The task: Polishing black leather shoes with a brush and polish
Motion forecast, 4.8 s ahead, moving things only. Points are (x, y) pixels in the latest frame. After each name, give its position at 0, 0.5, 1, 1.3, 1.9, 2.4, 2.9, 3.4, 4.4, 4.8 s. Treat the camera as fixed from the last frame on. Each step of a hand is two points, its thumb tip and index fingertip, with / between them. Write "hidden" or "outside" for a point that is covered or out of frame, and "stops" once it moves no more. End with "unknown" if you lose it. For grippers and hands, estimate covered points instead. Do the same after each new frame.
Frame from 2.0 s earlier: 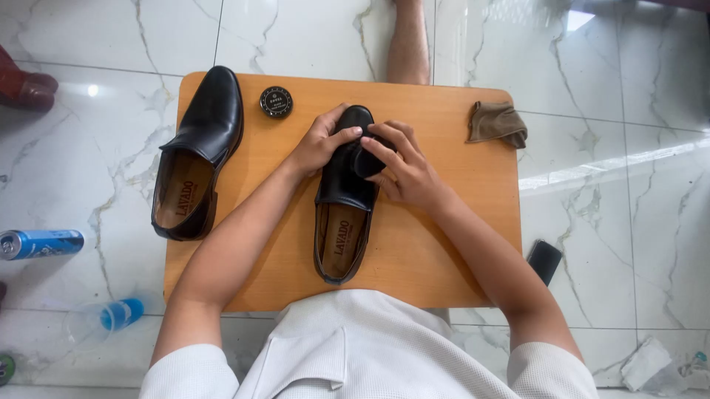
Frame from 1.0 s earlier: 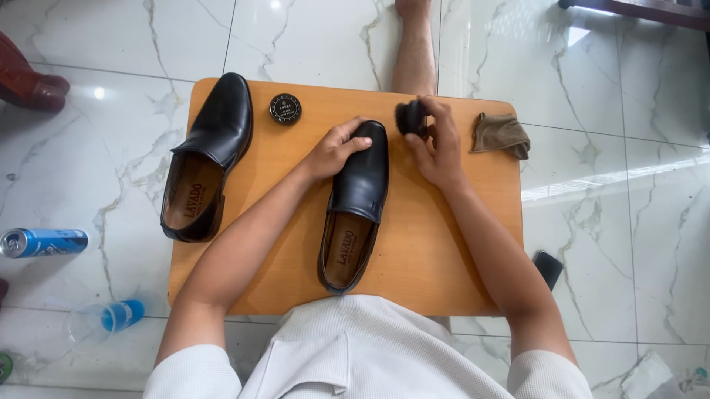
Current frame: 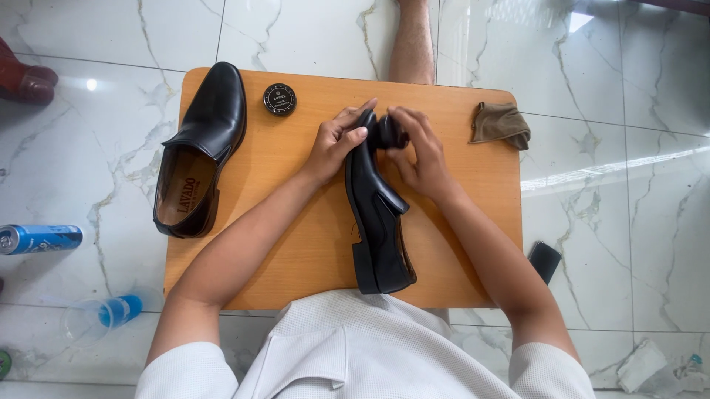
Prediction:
black leather loafer: (373, 204) (376, 204) (359, 185) (353, 188) (350, 185) (351, 180) (353, 185) (331, 203) (321, 203) (323, 205)
black shoe brush: (389, 132) (392, 129) (382, 142) (378, 144) (374, 150) (377, 164) (380, 164) (355, 185) (346, 189) (343, 192)
left hand: (367, 133)/(375, 102) (367, 142)/(370, 115) (354, 112)/(368, 91) (350, 115)/(367, 96) (346, 111)/(362, 90) (346, 111)/(359, 87) (357, 116)/(369, 96) (370, 134)/(387, 120) (354, 120)/(379, 115) (357, 127)/(381, 121)
right hand: (386, 146)/(391, 108) (389, 147)/(406, 131) (378, 165)/(393, 110) (378, 170)/(384, 119) (377, 170)/(379, 124) (391, 185)/(377, 144) (391, 187)/(376, 145) (346, 214)/(328, 187) (321, 232)/(319, 164) (313, 214)/(332, 172)

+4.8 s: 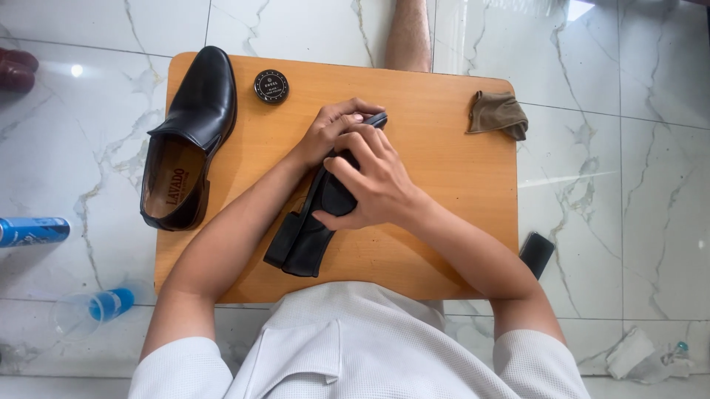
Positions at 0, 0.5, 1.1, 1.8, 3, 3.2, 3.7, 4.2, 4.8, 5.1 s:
black leather loafer: (322, 198) (323, 199) (332, 190) (331, 189) (335, 178) (341, 196) (332, 197) (338, 200) (329, 195) (326, 197)
black shoe brush: (342, 186) (339, 187) (339, 200) (344, 212) (332, 225) (365, 159) (343, 190) (371, 151) (326, 224) (327, 207)
left hand: (357, 117)/(382, 112) (364, 120)/(387, 112) (360, 114)/(374, 97) (363, 120)/(370, 100) (357, 103)/(375, 95) (364, 114)/(381, 108) stops
right hand: (311, 208)/(331, 165) (309, 197)/(334, 165) (312, 224)/(331, 201) (327, 228)/(344, 202) (306, 242)/(324, 215) (337, 168)/(362, 135) (319, 208)/(336, 179) (339, 158)/(357, 136) (298, 248)/(314, 217) (299, 220)/(323, 191)

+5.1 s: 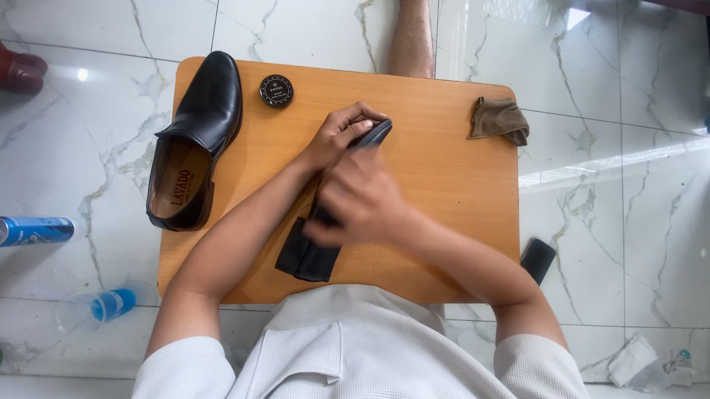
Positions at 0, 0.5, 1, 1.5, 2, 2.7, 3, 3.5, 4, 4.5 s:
black leather loafer: (328, 199) (337, 195) (332, 200) (340, 196) (332, 199) (336, 198) (335, 197) (338, 191) (328, 184) (326, 177)
black shoe brush: (331, 208) (317, 258) (345, 193) (318, 266) (338, 200) (351, 187) (353, 181) (368, 158) (366, 162) (378, 128)
left hand: (369, 121)/(385, 116) (370, 123)/(385, 115) (369, 121)/(385, 114) (371, 121)/(384, 116) (369, 121)/(381, 113) (371, 123)/(381, 113) (366, 121)/(379, 113) (347, 113)/(363, 100) (320, 106)/(345, 87) (342, 110)/(359, 103)
right hand: (302, 221)/(327, 193) (295, 285)/(315, 254) (315, 211)/(340, 183) (301, 295)/(306, 270) (313, 207)/(341, 184) (328, 200)/(349, 174) (324, 200)/(360, 179) (382, 157)/(385, 156) (368, 186)/(374, 160) (362, 149)/(391, 133)

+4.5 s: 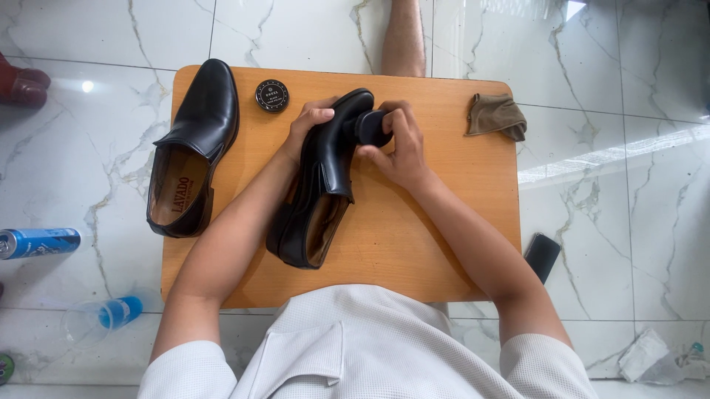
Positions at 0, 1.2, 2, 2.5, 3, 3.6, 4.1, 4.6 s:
black shoe brush: (372, 129) (379, 106) (389, 103) (391, 96) (387, 94) (383, 96) (385, 100) (382, 103)
left hand: (335, 113)/(353, 105) (337, 122)/(357, 102) (340, 133)/(368, 99) stops
right hand: (356, 150)/(385, 133) (364, 124)/(386, 79) (385, 113)/(403, 77) (390, 109)/(402, 73) (394, 112)/(400, 73) (397, 108)/(392, 81) (387, 107)/(395, 74) (381, 113)/(390, 74)

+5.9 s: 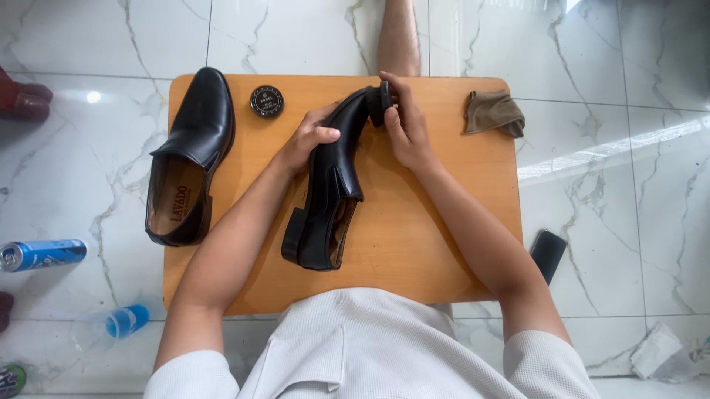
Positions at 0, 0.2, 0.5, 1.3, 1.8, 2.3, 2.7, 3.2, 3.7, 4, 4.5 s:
black shoe brush: (379, 103) (386, 95) (390, 97) (388, 99) (392, 102) (399, 98) (388, 110) (381, 119) (364, 132) (372, 129) (365, 134)
left hand: (331, 137)/(359, 101) (331, 136)/(362, 103) (335, 142)/(360, 104) (334, 140)/(362, 100) (335, 140)/(363, 101) (335, 140)/(363, 101) (336, 129)/(367, 107) (340, 135)/(356, 101) (337, 136)/(349, 91) stops
right hand: (386, 106)/(382, 75) (401, 96)/(390, 62) (405, 98)/(395, 68) (389, 104)/(396, 74) (392, 105)/(400, 76) (403, 106)/(413, 72) (399, 107)/(391, 84) (373, 131)/(382, 93) (356, 150)/(359, 103) (364, 141)/(369, 103) (357, 151)/(359, 107)

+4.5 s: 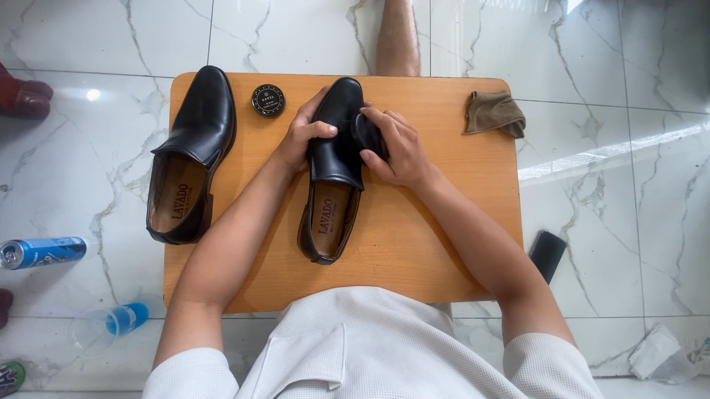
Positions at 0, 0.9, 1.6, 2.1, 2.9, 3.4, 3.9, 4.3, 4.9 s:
black shoe brush: (368, 134) (373, 120) (366, 140) (377, 118) (380, 111) (378, 111) (380, 113) (379, 118) (381, 109)
left hand: (337, 132)/(349, 91) (338, 135)/(350, 92) (338, 135)/(351, 93) (340, 134)/(352, 93) (342, 135)/(353, 98) (347, 131)/(356, 99) (352, 124)/(355, 113) (351, 119)/(354, 113) (355, 119)/(356, 114)
right hand: (360, 151)/(363, 107) (367, 129)/(372, 92) (355, 157)/(361, 112) (363, 127)/(376, 93) (375, 119)/(383, 86) (371, 125)/(380, 83) (374, 124)/(382, 92) (371, 129)/(380, 98) (380, 111)/(386, 86)

